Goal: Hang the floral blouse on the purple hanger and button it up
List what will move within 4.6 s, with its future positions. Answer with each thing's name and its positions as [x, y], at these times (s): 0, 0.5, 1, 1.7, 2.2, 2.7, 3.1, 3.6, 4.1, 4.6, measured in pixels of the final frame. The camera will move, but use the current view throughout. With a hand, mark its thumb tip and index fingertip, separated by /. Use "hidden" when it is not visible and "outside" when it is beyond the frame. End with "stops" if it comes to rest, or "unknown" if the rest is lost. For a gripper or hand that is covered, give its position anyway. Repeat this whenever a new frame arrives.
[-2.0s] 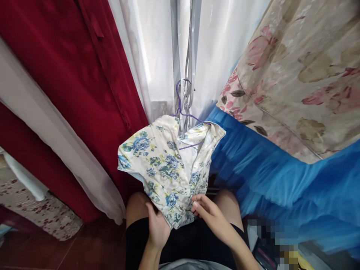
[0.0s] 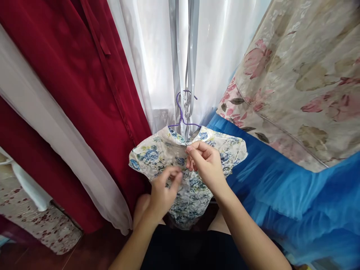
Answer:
white blouse with blue flowers: [184, 174] [184, 168] [184, 180] [230, 232] [206, 177] [191, 175] [189, 169] [190, 169] [191, 173] [133, 224]
purple wire hanger: [182, 122] [182, 122] [182, 122] [182, 122] [182, 122] [182, 122] [182, 122] [180, 122] [177, 115] [124, 163]
left hand: [181, 176]/[182, 172] [147, 129]/[150, 133] unknown
right hand: [187, 146]/[188, 154] [184, 159]/[189, 167] [192, 186]/[196, 197] [226, 225]/[217, 218] [218, 137]/[219, 137] [205, 138]/[199, 132] [205, 137]/[204, 137] [207, 131]/[202, 138] [248, 138]/[240, 135] [190, 202]/[181, 168]

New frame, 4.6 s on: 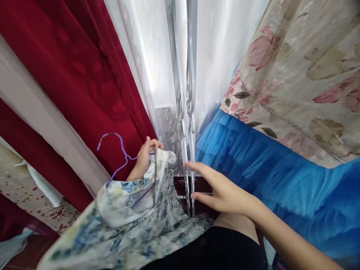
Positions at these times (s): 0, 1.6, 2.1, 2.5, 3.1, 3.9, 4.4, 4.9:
white blouse with blue flowers: [138, 221] [189, 179] [188, 176] [199, 166] [196, 164] [190, 159] [223, 169] [198, 203]
purple wire hanger: [127, 164] [196, 125] stops
left hand: [152, 135]/[156, 149] [182, 196]/[179, 191] [170, 197]/[162, 192] [199, 201]/[200, 202] [200, 194]/[202, 192] [131, 131]/[135, 139] [185, 156]/[186, 156] [210, 177]/[212, 174]
right hand: [193, 201]/[183, 168] [217, 194]/[212, 195] [199, 195]/[201, 208] [200, 199]/[198, 209] [202, 138]/[197, 145] [193, 167]/[197, 177] [247, 175]/[247, 187] [202, 190]/[190, 189]

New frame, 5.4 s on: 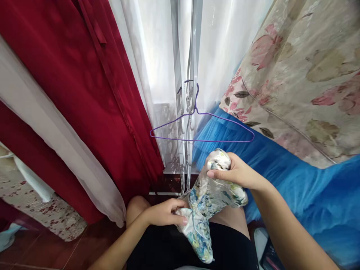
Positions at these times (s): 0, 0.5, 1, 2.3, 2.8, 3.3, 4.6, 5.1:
white blouse with blue flowers: [208, 199] [191, 170] [187, 170] [186, 167] [189, 165] [189, 164] hidden hidden
purple wire hanger: [198, 121] [198, 121] [199, 119] [190, 120] [192, 117] [205, 100] hidden hidden
left hand: [188, 227]/[192, 220] [150, 154]/[154, 153] [161, 136]/[159, 136] [141, 127]/[142, 126] [133, 133]/[142, 133] [102, 142]/[106, 120] unknown
right hand: [208, 175]/[211, 173] [207, 147]/[205, 142] [202, 148]/[200, 150] unknown

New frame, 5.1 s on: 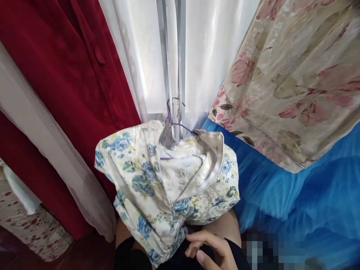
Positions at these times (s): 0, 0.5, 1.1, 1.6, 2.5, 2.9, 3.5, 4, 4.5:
white blouse with blue flowers: hidden [162, 182] [167, 177] [174, 176] [170, 175] [167, 167] [186, 206] [216, 226] [200, 171]

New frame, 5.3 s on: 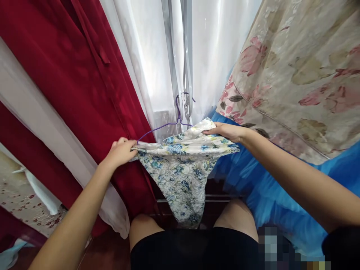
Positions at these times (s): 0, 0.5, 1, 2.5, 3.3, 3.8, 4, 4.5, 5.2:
white blouse with blue flowers: [186, 167] [191, 173] [205, 169] [187, 170] [188, 177] [180, 176] [180, 178] [183, 178] [202, 167]
purple wire hanger: [179, 124] [179, 124] [179, 123] [211, 113] [195, 125] stops
left hand: [139, 151]/[140, 150] [153, 135]/[152, 127] [163, 133]/[164, 129] [136, 148]/[155, 145] [182, 203]/[179, 197] [170, 208]/[167, 197] [171, 210]/[166, 196] [171, 207]/[167, 197] [206, 201]/[205, 198]
right hand: [202, 133]/[202, 131] [216, 140]/[207, 145] unknown

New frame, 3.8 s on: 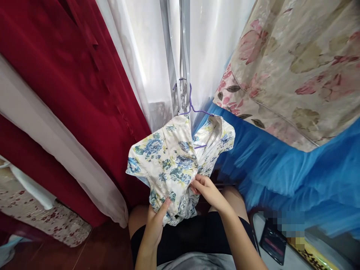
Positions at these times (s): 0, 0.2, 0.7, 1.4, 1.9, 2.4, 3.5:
white blouse with blue flowers: [177, 167] [178, 169] [180, 168] [199, 157] stops
left hand: [169, 198]/[165, 187] [169, 199]/[164, 187] [169, 197]/[165, 188] [203, 190]/[202, 187] [199, 190]/[200, 191] [198, 191]/[198, 195] [190, 164]/[192, 161]
right hand: [190, 178]/[194, 188] [190, 181]/[197, 190] [198, 182]/[202, 190] [203, 187]/[208, 193] [201, 188]/[204, 193] [202, 181]/[202, 186] [199, 133]/[199, 139]

